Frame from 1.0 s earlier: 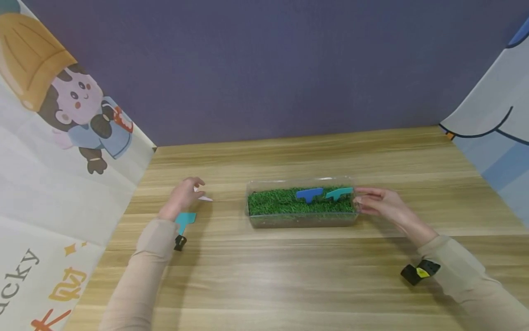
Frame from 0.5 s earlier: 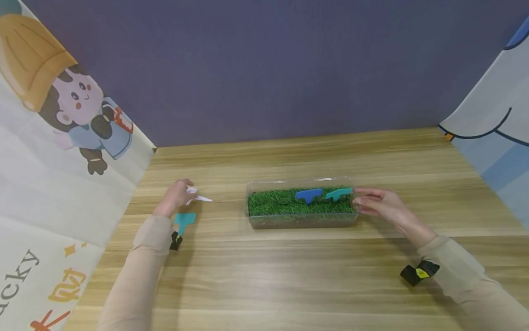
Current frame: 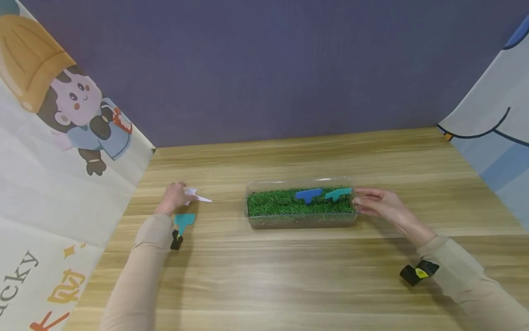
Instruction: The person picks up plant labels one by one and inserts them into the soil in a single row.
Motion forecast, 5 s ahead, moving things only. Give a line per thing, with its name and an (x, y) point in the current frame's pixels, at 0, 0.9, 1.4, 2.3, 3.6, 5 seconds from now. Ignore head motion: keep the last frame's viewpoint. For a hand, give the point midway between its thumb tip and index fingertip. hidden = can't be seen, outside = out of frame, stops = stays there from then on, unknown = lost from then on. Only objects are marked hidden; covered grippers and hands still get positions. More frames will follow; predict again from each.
white plant label: (196, 196) (196, 195) (194, 192) (201, 186) (220, 173) (253, 171)
left hand: (191, 192) (192, 197) (189, 192) (198, 179) (215, 165) (252, 165)

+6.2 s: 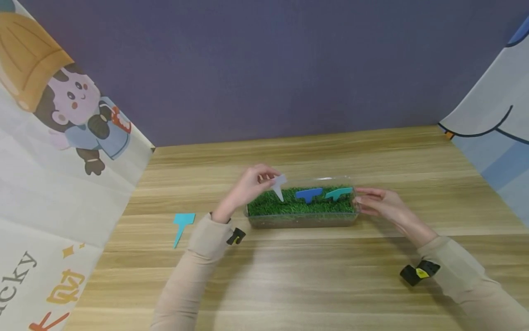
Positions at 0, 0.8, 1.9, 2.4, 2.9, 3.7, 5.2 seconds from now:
white plant label: (278, 186) (283, 189) (285, 193) stops
left hand: (280, 179) (287, 185) (289, 190) (289, 192) (289, 193) (283, 193) (220, 200)

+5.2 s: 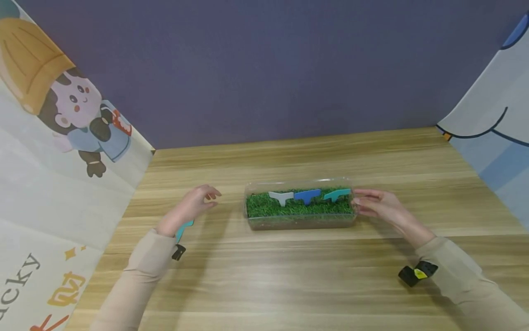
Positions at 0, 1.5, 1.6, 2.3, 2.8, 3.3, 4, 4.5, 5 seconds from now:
turquoise plant label: (183, 227) (183, 227) (183, 227) (183, 225) (183, 225) (184, 223) (186, 218) (197, 203) (213, 190)
left hand: (219, 201) (190, 217) (190, 218) (189, 220) (189, 222) (186, 224) (191, 213) (200, 196) (216, 185)

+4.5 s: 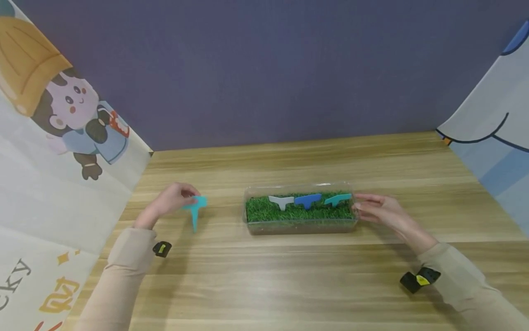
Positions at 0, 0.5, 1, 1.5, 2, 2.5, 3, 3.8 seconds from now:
turquoise plant label: (195, 208) (211, 195) (223, 188) (236, 184) (249, 187) (254, 192) (257, 195) (259, 200)
left hand: (199, 199) (215, 188) (224, 182) (237, 178) (250, 182) (255, 186) (258, 191) (259, 196)

